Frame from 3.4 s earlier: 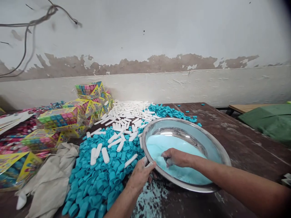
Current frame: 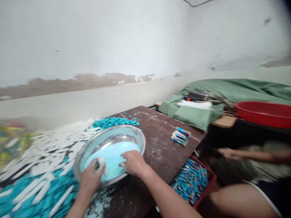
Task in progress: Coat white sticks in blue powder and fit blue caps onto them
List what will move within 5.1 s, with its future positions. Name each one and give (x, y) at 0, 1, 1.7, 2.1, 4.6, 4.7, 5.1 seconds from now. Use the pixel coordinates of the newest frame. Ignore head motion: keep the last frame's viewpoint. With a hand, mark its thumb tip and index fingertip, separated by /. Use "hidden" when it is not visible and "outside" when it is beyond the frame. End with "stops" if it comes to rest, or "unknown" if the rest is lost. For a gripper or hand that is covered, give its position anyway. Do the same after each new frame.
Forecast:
white plastic tube: (102, 166) (100, 164) (101, 166) (100, 167) (103, 169) (103, 167) (48, 210)
steel bowl of blue powder: (110, 155) (115, 152) (104, 156) (110, 158) stops
left hand: (102, 163)/(101, 163) (100, 162)/(101, 167) (103, 163)/(102, 165) (102, 164)/(100, 166) (103, 167)/(102, 166) (104, 163)/(104, 163) (47, 209)/(50, 203)
right hand: (118, 165)/(120, 157) (120, 162)/(120, 156) (116, 166)/(120, 158) (124, 168)/(123, 158) outside unknown

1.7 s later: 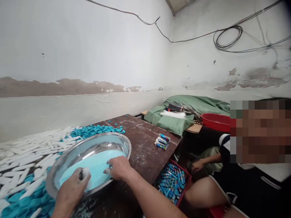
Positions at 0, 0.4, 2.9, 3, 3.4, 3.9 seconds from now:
white plastic tube: (85, 174) (85, 177) (88, 177) (89, 175) outside outside
steel bowl of blue powder: (90, 163) (98, 163) stops
left hand: (89, 171)/(87, 174) (88, 173)/(84, 175) (88, 175)/(86, 175) (90, 170)/(89, 170) outside/(27, 217) outside
right hand: (103, 172)/(107, 165) (113, 172)/(112, 162) outside unknown

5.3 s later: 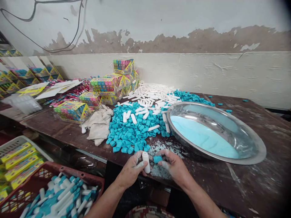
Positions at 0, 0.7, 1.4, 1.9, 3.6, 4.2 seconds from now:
white plastic tube: (146, 162) (127, 156) (129, 156) (143, 163) (66, 188) hidden
blue cap: hidden hidden hidden (153, 156) (76, 180) hidden
left hand: (149, 161)/(151, 159) (129, 153)/(130, 155) (131, 153)/(133, 154) (147, 162)/(147, 162) (70, 193)/(71, 188) (154, 130)/(155, 130)
right hand: (159, 162)/(158, 157) (156, 151)/(150, 149) (140, 147)/(139, 142) (156, 158)/(151, 151) (176, 179)/(171, 166) (180, 168)/(174, 161)

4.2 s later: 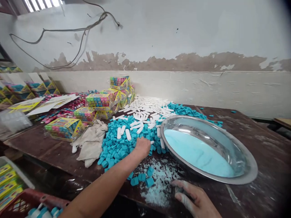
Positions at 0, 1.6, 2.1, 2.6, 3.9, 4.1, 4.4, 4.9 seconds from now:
white plastic tube: (150, 143) (185, 151) (182, 151) (179, 151) (178, 140) (137, 143) (124, 158) (130, 163)
left hand: (148, 146)/(150, 147) (174, 143)/(168, 138) unknown
right hand: (175, 192)/(169, 183) (190, 154)/(186, 154) (186, 155)/(180, 154) (186, 156)/(181, 157) (199, 147)/(196, 140) (181, 164)/(175, 162) (159, 161)/(155, 153) (156, 147)/(152, 142)

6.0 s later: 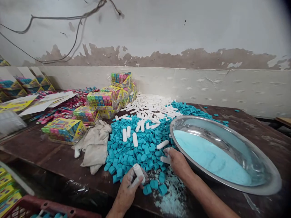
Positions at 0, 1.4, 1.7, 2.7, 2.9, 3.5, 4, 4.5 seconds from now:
white plastic tube: (139, 174) (146, 165) (142, 166) (135, 177) (124, 176) (132, 192) (152, 194) (148, 191)
blue cap: hidden hidden hidden hidden hidden (144, 181) (160, 186) (160, 189)
white plastic tube: (165, 160) (150, 172) stops
left hand: (144, 174)/(146, 177) (152, 167)/(150, 161) (147, 168)/(145, 158) (140, 178)/(141, 173) (129, 176)/(131, 172) (137, 192)/(140, 188) (156, 198)/(158, 195) (153, 195)/(156, 187)
right hand: (167, 152)/(160, 150) (165, 163)/(163, 164) (165, 162)/(163, 163) (153, 185)/(149, 182) (153, 190)/(150, 189) (148, 187)/(143, 181) (163, 188)/(159, 185) (164, 188)/(159, 186)

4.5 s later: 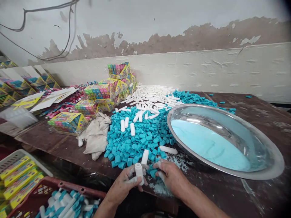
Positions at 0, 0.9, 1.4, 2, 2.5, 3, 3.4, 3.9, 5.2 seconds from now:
white plastic tube: (140, 174) (153, 179) (156, 179) (130, 169) (144, 176) (150, 180) (111, 197) hidden hidden
blue cap: (153, 173) (163, 175) (165, 178) (136, 160) (151, 170) (157, 174) (121, 188) hidden hidden
steel bowl of blue powder: (223, 141) (223, 141) (223, 141) (223, 141) (223, 141) (223, 141) (223, 141) (223, 141) (216, 140)
left hand: (144, 177)/(148, 171) (157, 184)/(152, 190) (155, 183)/(155, 184) (136, 171)/(132, 172) (150, 182)/(146, 182) (156, 184)/(150, 184) (115, 206)/(112, 203) (143, 169)/(141, 165) (186, 140)/(181, 143)
right hand: (157, 171)/(152, 170) (166, 177)/(164, 177) (168, 182)/(167, 182) (154, 171)/(149, 173) (156, 164)/(153, 163) (156, 173)/(160, 178) (149, 186)/(145, 175) (157, 166)/(155, 167) (192, 138)/(202, 143)

